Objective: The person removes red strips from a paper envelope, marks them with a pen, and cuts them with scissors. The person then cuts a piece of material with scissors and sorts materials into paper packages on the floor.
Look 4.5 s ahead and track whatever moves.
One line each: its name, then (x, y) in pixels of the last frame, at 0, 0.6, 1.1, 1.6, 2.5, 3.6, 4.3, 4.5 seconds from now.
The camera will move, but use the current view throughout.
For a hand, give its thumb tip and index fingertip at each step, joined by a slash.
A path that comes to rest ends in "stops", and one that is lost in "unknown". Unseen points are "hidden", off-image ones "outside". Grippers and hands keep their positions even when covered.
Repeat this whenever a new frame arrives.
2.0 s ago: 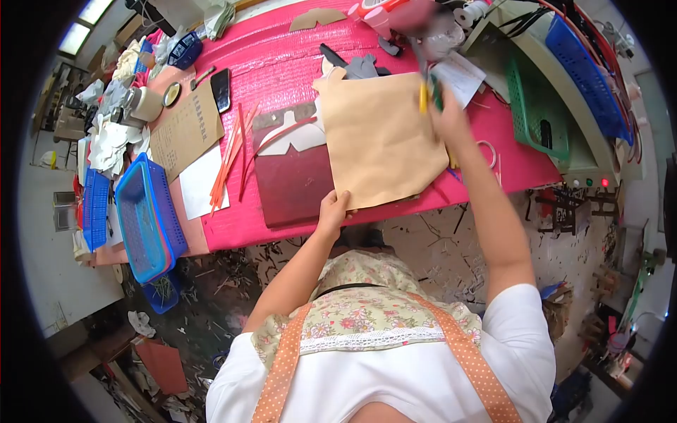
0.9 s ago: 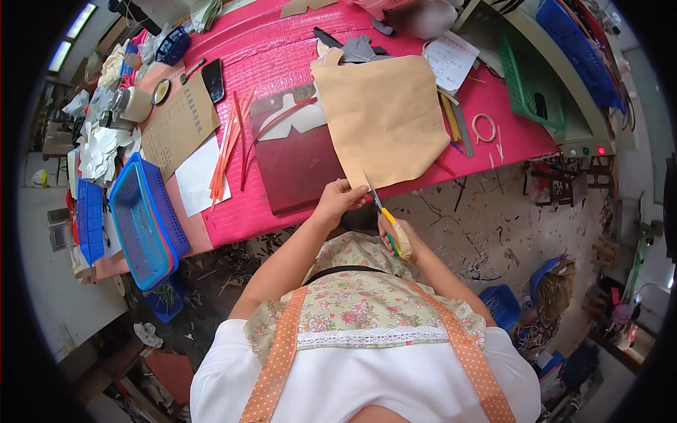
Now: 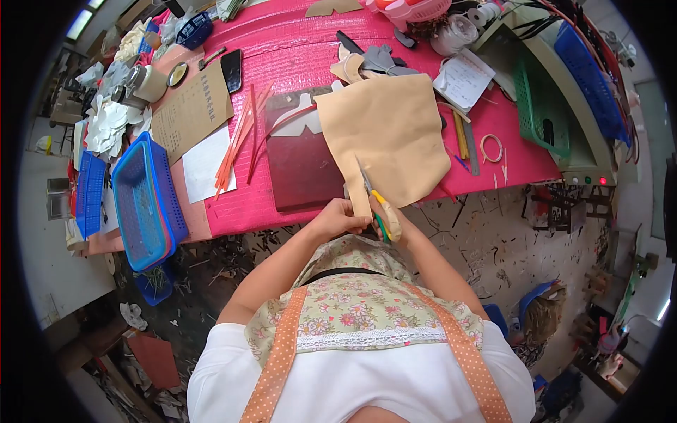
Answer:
yellow and green scissors: (376, 200) (364, 184) (356, 173) (348, 159) (325, 138) (460, 151) hidden hidden
large beige material sheet: (385, 137) (383, 138) (379, 136) (374, 132) (364, 128) (358, 134) stops
narrow beige material strip: hidden hidden hidden hidden (306, 149) (255, 142) (223, 151) (188, 153)
pair of dark red strips: (258, 139) (258, 139) (258, 139) (258, 139) (258, 139) (258, 139) (247, 137) (272, 94)
left hand: (369, 216)/(369, 216) (342, 165)/(346, 163) (323, 150)/(327, 151) (314, 138)/(318, 133) (287, 120)/(292, 116) (252, 142)/(242, 137) (204, 156)/(196, 148) (176, 142)/(171, 140)
right hand: (374, 202)/(371, 218) (359, 180)/(361, 205) (350, 174)/(355, 195) (340, 157)/(347, 179) (316, 131)/(326, 155) (450, 155)/(464, 145) (233, 139)/(230, 142) (236, 101)/(240, 113)

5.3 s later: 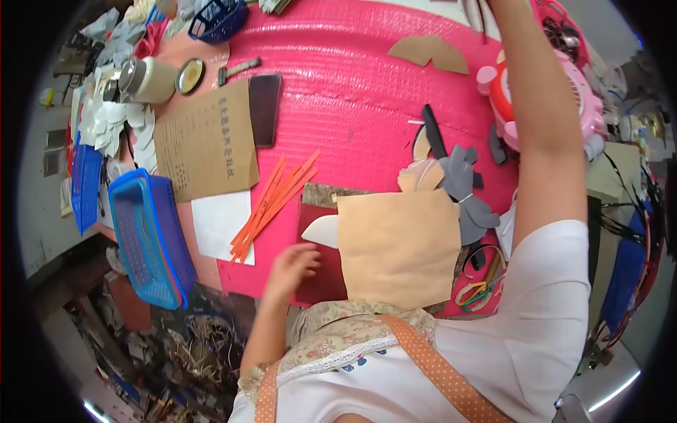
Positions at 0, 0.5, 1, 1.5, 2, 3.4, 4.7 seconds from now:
large beige material sheet: (400, 249) (396, 252) (419, 362) (478, 380) (553, 312) (521, 276) (521, 276)
narrow beige material strip: (377, 84) (455, 31) (455, 31) (455, 31) (455, 31) hidden hidden
bunch of orange-red strips: (271, 205) (271, 205) (271, 205) (275, 195) (272, 189) (289, 218) (453, 404)
pair of dark red strips: (408, 93) (461, 24) hidden hidden hidden hidden hidden

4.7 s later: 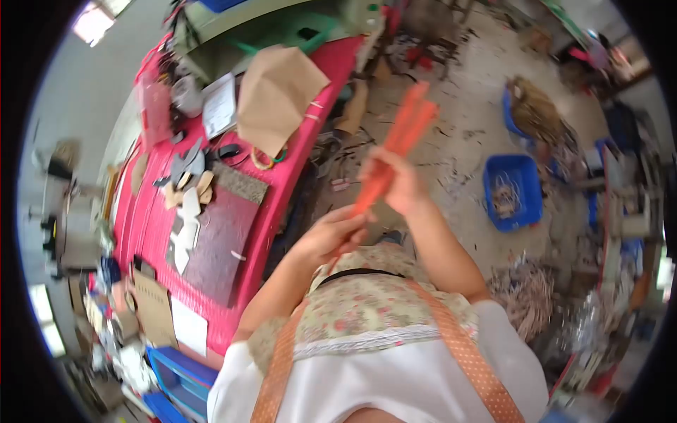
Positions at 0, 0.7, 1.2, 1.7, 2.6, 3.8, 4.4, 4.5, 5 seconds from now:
bunch of orange-red strips: (385, 169) (539, 120) (566, 114) (575, 136) (562, 152) (552, 142) hidden hidden hidden
left hand: (364, 216)/(373, 219) (470, 135)/(482, 145) (530, 112)/(529, 120) (544, 103)/(541, 101) (541, 132)/(541, 134) (544, 125)/(544, 126) (537, 97)/(535, 96) (537, 97)/(535, 95) (534, 94)/(531, 92)
right hand: (382, 148)/(378, 157) (512, 122)/(512, 139) (548, 111)/(540, 112) (567, 139)/(560, 135) (556, 152)/(552, 148) (545, 138)/(542, 138) (545, 131)/(542, 131) stops

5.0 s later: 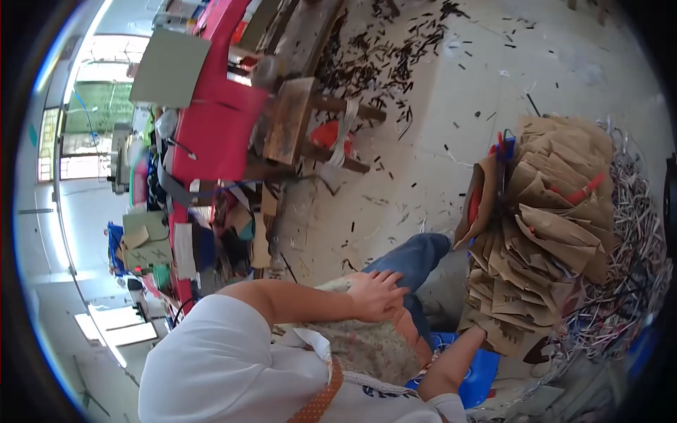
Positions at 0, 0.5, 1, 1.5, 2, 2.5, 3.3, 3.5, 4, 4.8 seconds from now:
left hand: (394, 311)/(407, 290) (384, 308)/(391, 288) (343, 332)/(354, 316) (253, 241)/(257, 238) outside outside unknown
right hand: (505, 326)/(502, 322) (499, 318)/(495, 316) (498, 354)/(494, 353) (525, 337)/(530, 328) (511, 1)/(507, 17) (647, 109)/(642, 118) unknown

